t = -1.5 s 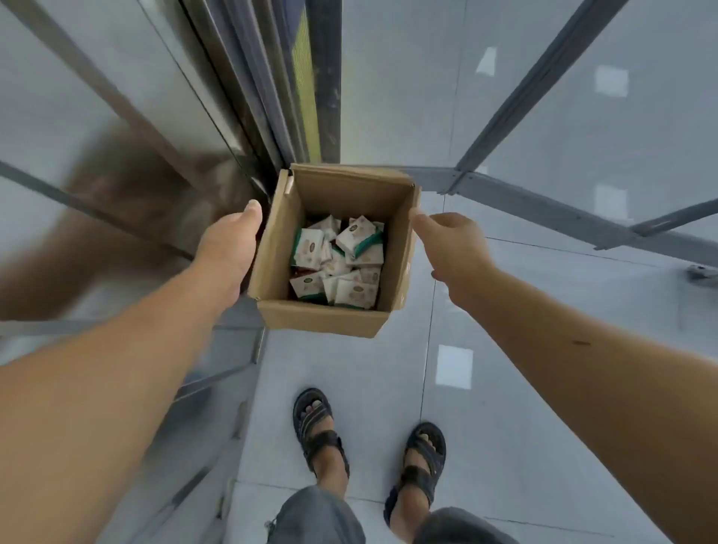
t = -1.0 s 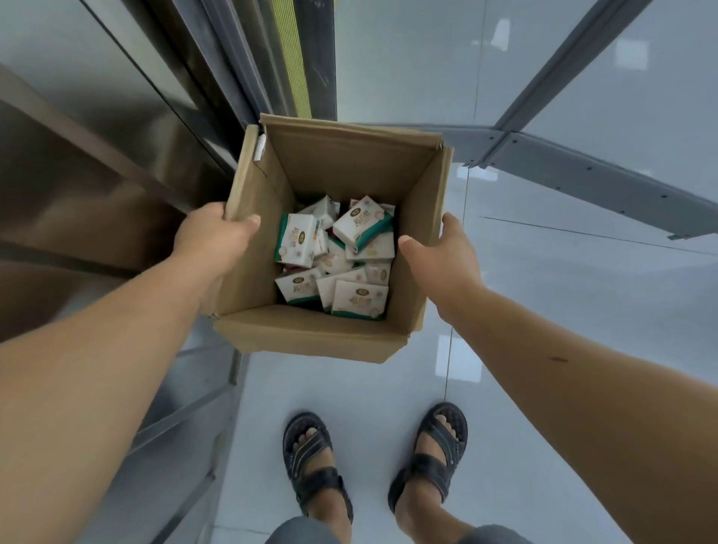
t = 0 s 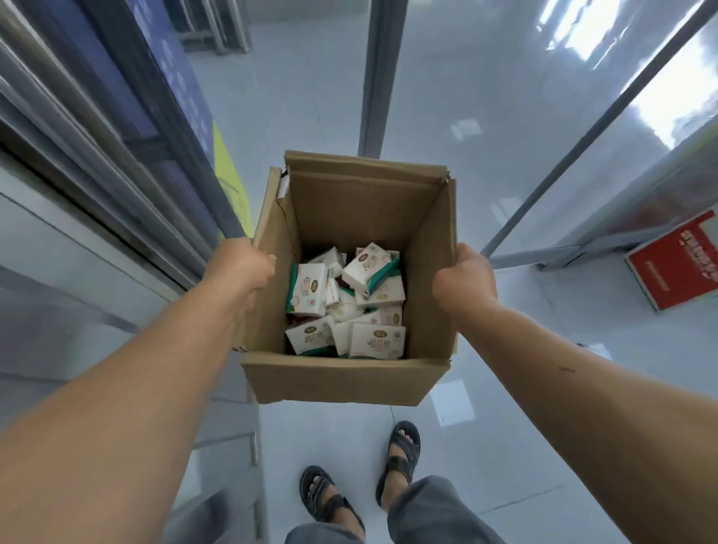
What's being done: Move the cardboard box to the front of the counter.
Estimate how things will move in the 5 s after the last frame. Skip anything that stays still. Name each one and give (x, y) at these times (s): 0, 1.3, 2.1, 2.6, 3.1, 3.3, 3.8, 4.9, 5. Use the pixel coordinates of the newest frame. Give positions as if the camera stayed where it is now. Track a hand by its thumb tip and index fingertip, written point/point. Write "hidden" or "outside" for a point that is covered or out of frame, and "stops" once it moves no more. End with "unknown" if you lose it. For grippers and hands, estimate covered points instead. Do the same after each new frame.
open cardboard box: (350, 280) outside outside outside outside outside hidden outside outside
left hand: (268, 260)/(261, 260) outside outside outside outside unknown
right hand: (449, 280)/(441, 260) outside outside unknown

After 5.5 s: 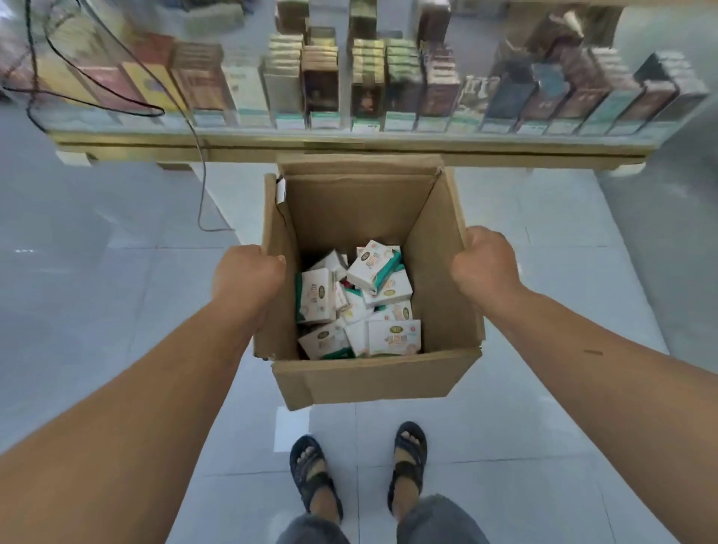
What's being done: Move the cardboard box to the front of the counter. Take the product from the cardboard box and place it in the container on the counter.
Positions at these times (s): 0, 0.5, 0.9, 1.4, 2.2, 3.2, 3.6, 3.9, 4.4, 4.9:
open cardboard box: (366, 283) (359, 298) (354, 289) (349, 284) stops
white and teal tissue pack: (315, 295) (315, 295) (315, 295) (315, 295) (315, 295) (315, 295) (315, 295) (335, 264) (338, 244) (323, 149)
white and teal tissue pack: (374, 267) (374, 267) (374, 267) (374, 267) (374, 267) (374, 267) (374, 267) (349, 257) (353, 244) (354, 176)
left hand: (277, 256)/(272, 273) (306, 291)/(307, 301) (310, 283)/(310, 290) (309, 275)/(306, 276) (316, 246)/(320, 256) (321, 268)/(322, 274) (329, 287)/(332, 296) (328, 285)/(332, 295) (328, 274)/(328, 283) (311, 222)/(314, 222)
right hand: (460, 265)/(455, 251) (416, 297)/(412, 291) (402, 287)/(397, 282) (392, 282)/(390, 274) (385, 259)/(385, 242) (368, 267)/(369, 256) (349, 280)/(355, 266) (339, 278)/(346, 268) (350, 272)/(350, 266) (356, 225)/(359, 195)

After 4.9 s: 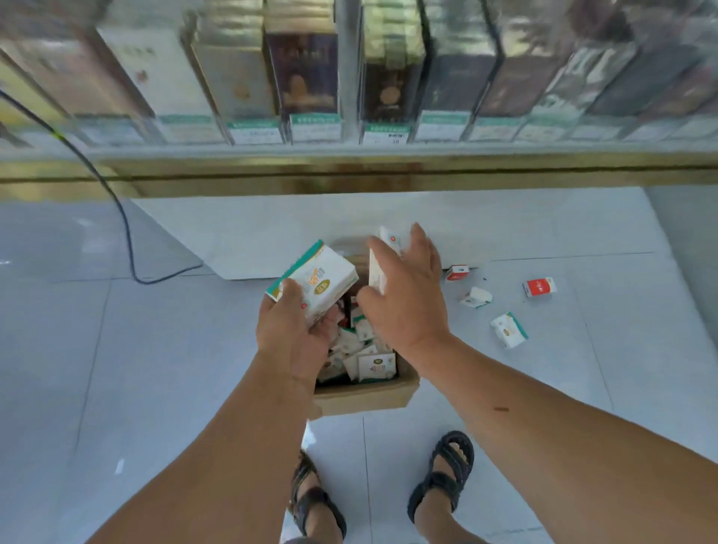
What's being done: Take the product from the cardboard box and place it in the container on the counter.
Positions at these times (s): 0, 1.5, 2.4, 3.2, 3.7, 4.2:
white and teal tissue pack: (314, 280) hidden hidden hidden hidden outside

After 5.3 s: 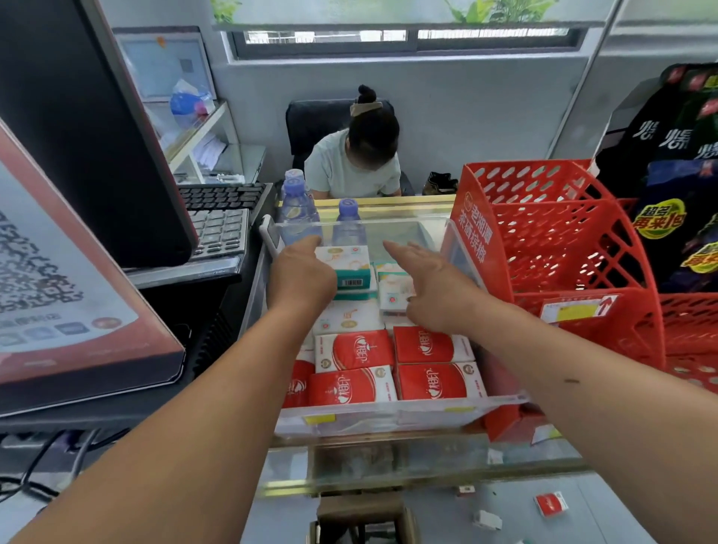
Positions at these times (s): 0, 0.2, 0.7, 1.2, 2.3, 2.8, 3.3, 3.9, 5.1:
white and teal tissue pack: (396, 287) (399, 291) (393, 283) (399, 291) (407, 261) stops
left hand: (311, 274)/(318, 238) (309, 289)/(319, 258) (308, 282)/(317, 264) (313, 270)/(317, 264) (309, 239)/(325, 253) (297, 307)/(325, 316) outside outside outside
right hand: (414, 306)/(385, 239) (410, 273)/(405, 250) (364, 299)/(390, 275) (422, 303)/(399, 271) (403, 304)/(397, 252) (398, 389)/(402, 348) outside outside outside

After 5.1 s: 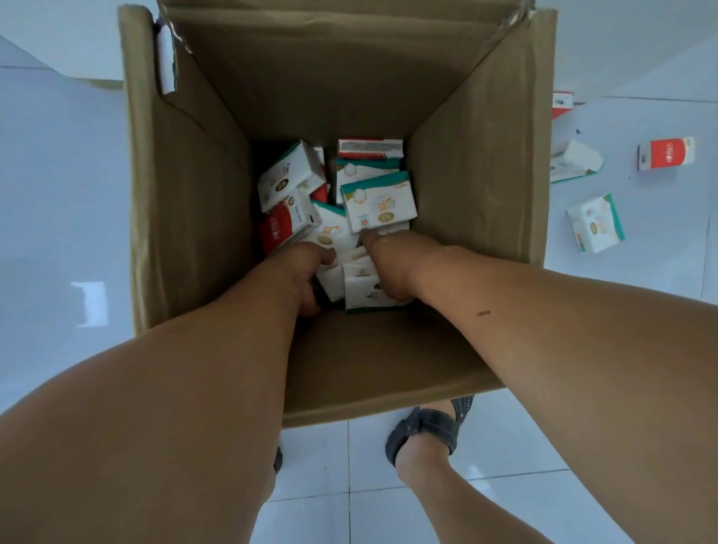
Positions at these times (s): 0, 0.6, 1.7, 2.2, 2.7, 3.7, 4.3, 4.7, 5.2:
white and teal tissue pack: (340, 276) (375, 264) hidden hidden hidden hidden hidden hidden hidden
white and teal tissue pack: (374, 287) (373, 209) hidden hidden hidden hidden hidden hidden hidden
left hand: (340, 261)/(333, 263) (352, 239)/(348, 255) unknown
right hand: (385, 286)/(362, 232) (391, 226)/(388, 195) unknown

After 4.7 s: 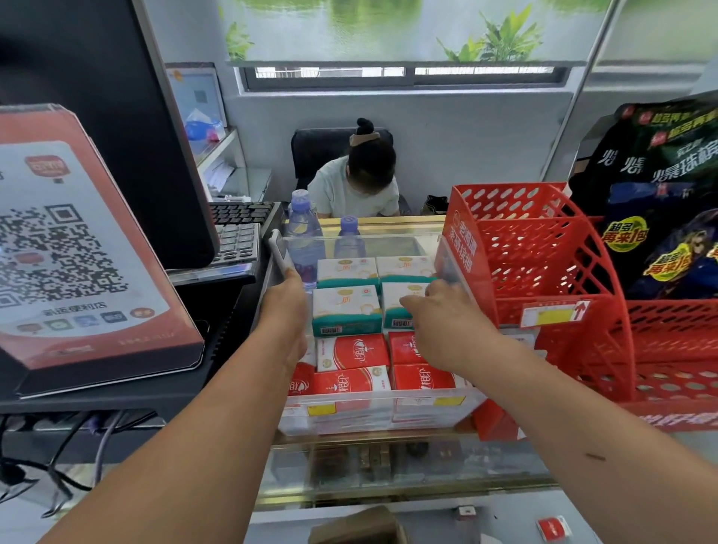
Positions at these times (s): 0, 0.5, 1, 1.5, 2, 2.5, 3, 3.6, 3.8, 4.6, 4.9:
left hand: (293, 264)/(311, 280) (301, 268)/(318, 287) (304, 265)/(323, 285) (282, 290)/(302, 306) (292, 473)/(332, 491) outside outside outside outside outside outside
right hand: (424, 321)/(405, 302) (416, 329)/(400, 313) (407, 333)/(397, 318) (411, 384)/(396, 361) outside/(443, 527) outside outside outside outside outside outside

